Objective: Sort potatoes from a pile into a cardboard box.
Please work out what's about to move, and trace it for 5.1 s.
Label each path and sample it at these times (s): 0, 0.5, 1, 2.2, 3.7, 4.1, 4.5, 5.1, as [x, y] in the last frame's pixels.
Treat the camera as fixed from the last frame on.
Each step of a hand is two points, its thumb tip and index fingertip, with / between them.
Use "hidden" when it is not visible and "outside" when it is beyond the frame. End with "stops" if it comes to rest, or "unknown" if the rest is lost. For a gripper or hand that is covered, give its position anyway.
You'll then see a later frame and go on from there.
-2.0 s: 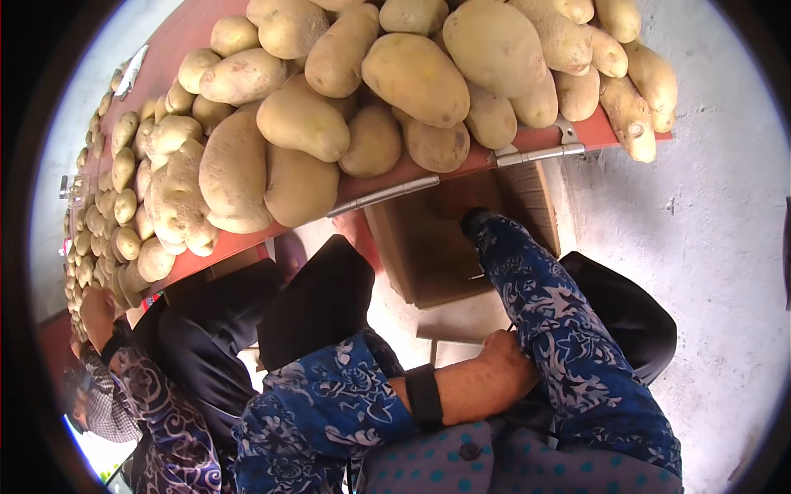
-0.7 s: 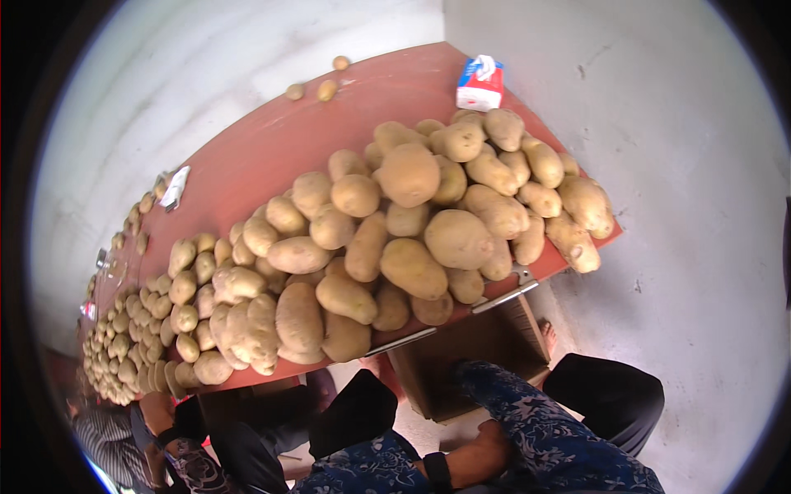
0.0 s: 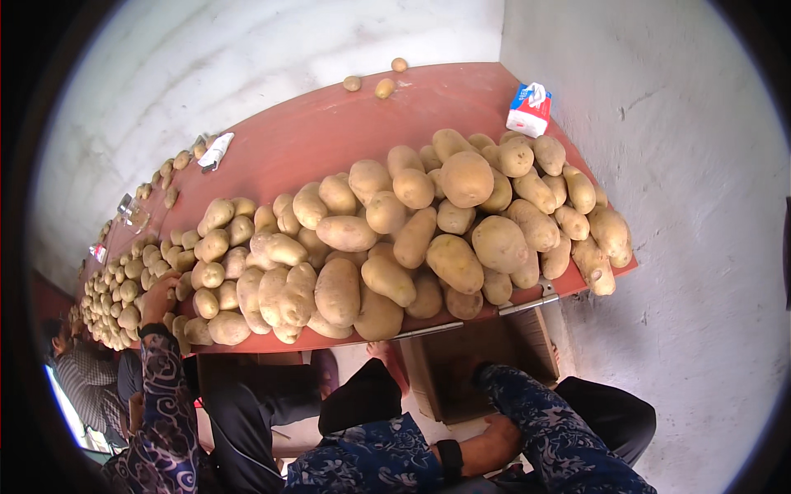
pale oval potato: hidden hidden hidden [476, 491] [350, 239] [359, 242] [258, 222] [270, 236]
left hand: [286, 345]/[294, 333] [247, 315]/[249, 308] [504, 429]/[508, 424] [505, 492]/[504, 456] [355, 198]/[349, 205] [363, 205]/[353, 205] [211, 199]/[257, 194] [317, 238]/[293, 207]
right hand: [449, 375]/[448, 369] [439, 377]/[438, 369] [455, 378]/[448, 368] outside/[483, 478] [479, 365]/[477, 348] stops

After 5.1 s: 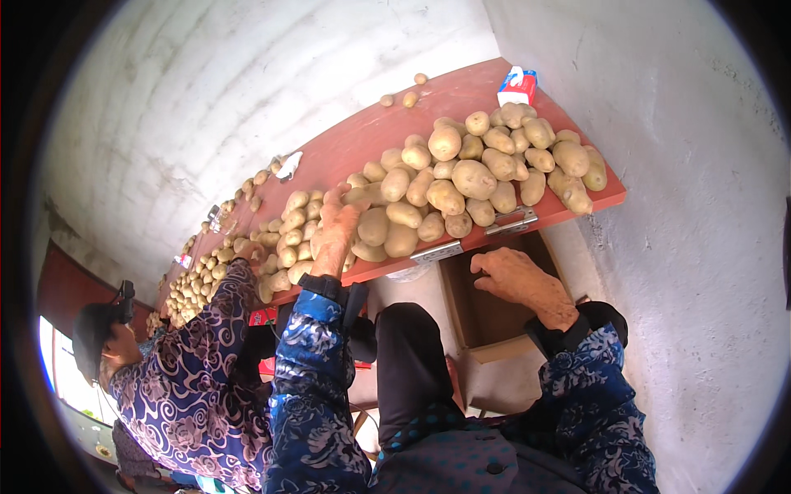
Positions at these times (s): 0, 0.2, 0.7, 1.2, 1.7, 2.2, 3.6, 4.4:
pale oval potato: [334, 201] [338, 201] [353, 199] [369, 197] stops
left hand: [364, 199]/[349, 185] [375, 199]/[355, 178] [375, 210]/[353, 184] [462, 294]/[458, 269] [477, 326]/[473, 309] [513, 355]/[517, 341] [502, 360]/[508, 355] [507, 358]/[513, 354]
right hand: [480, 284]/[479, 271] [482, 284]/[482, 270] [487, 288]/[487, 274] [498, 292]/[498, 280] [515, 276]/[515, 260] [521, 274]/[521, 258] [496, 294]/[499, 282] [494, 292]/[492, 285]

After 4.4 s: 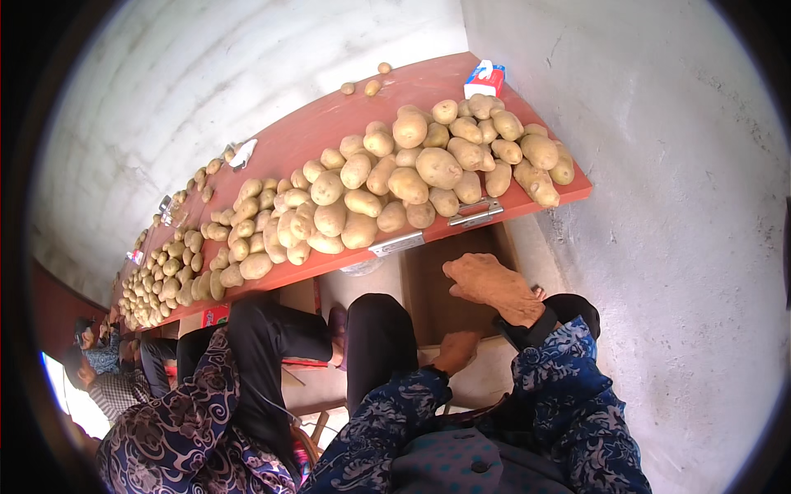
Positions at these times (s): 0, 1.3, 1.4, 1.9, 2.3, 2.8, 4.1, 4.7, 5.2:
brown cardboard box: [455, 294] [454, 295] [453, 294] [456, 293] [458, 295] [466, 314] stops
left hand: [471, 346]/[478, 341] [479, 347]/[474, 343] [478, 348]/[472, 344] [480, 347]/[475, 342] [480, 347]/[478, 340] [468, 331]/[469, 319] [432, 300]/[436, 291] [369, 297]/[379, 285] [354, 295]/[369, 279]
right hand: [460, 286]/[458, 278] [463, 281]/[461, 277] [463, 282]/[462, 278] [464, 282]/[462, 278] [460, 287]/[460, 274] [438, 234]/[433, 232] [461, 200]/[459, 201] [478, 202]/[477, 201] [418, 194]/[413, 193]

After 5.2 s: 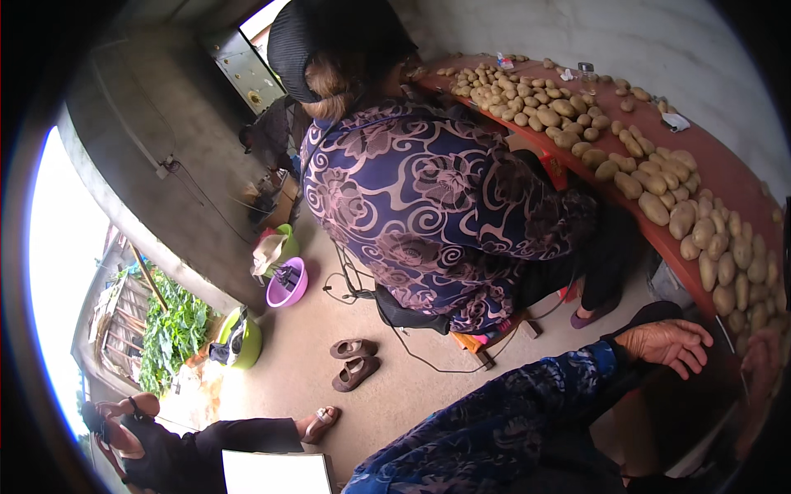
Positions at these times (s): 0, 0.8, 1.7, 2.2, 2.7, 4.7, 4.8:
left hand: [700, 337]/[708, 341] [702, 355]/[709, 360] [700, 363]/[705, 367] [701, 409]/[707, 409] [710, 435]/[712, 435] [751, 338]/[754, 334] [750, 337]/[754, 334]
right hand: [760, 345]/[757, 338] [757, 350]/[758, 338] [750, 357]/[753, 346] [745, 370]/[750, 359] [746, 390]/[753, 380] [754, 361]/[775, 337] [753, 361]/[774, 335]

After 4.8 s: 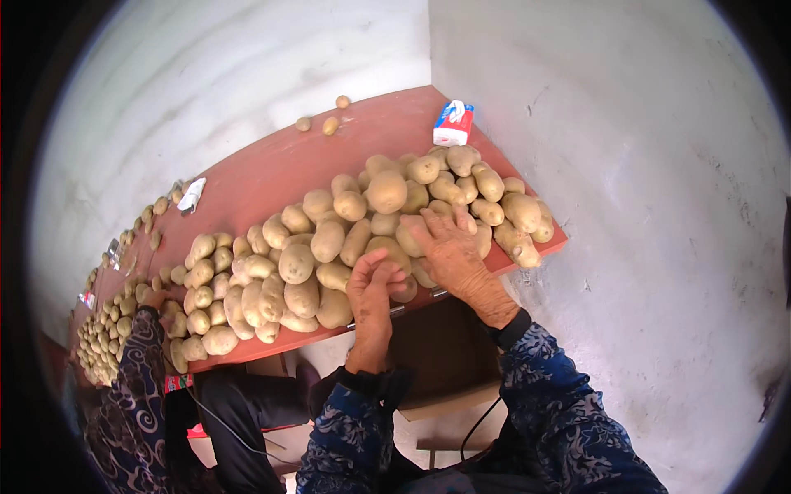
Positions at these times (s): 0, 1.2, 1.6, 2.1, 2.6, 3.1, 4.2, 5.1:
large broad oval potato: [414, 235] [452, 317] [450, 326] hidden hidden hidden hidden hidden
left hand: [388, 262]/[389, 252] [380, 263]/[375, 249] [381, 262]/[372, 242] [384, 260]/[377, 241] [380, 263]/[374, 246] [376, 269]/[374, 253] [384, 269]/[382, 252] [386, 277]/[385, 262]
right hand: [421, 255]/[408, 216] [465, 331]/[442, 298] [465, 340]/[445, 310] [453, 277]/[447, 261] [446, 232]/[448, 209] [453, 234]/[448, 206] [445, 322]/[438, 305] [430, 199]/[417, 156]

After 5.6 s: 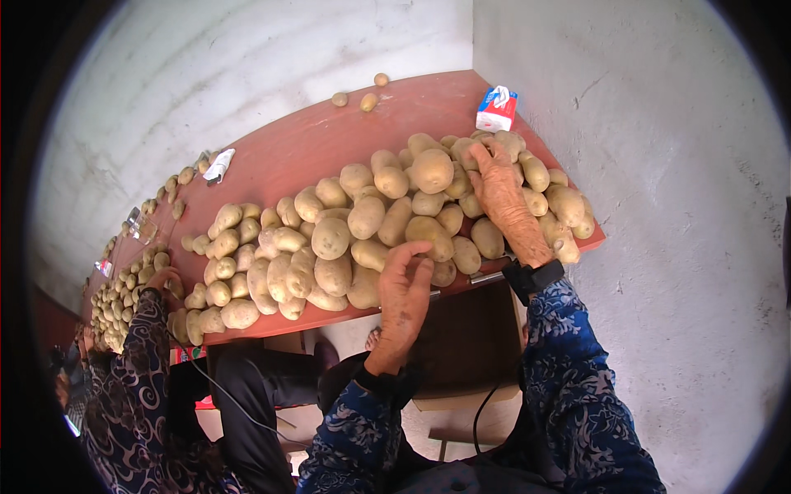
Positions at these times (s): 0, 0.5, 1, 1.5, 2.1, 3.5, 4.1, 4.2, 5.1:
oblong tan potato: [467, 153] [468, 152] [488, 147] [488, 296] hidden hidden hidden hidden hidden
large round orange-tan potato: [431, 170] [431, 170] [431, 170] [431, 170] [431, 170] [477, 232] [488, 325] [482, 333] hidden
right hand: [476, 171]/[473, 146] [474, 174]/[477, 155] [498, 152]/[498, 129] [481, 280]/[485, 277] [443, 205]/[441, 171] [487, 210]/[481, 198] [485, 320]/[479, 302] [483, 319]/[476, 300] [464, 197]/[453, 172]

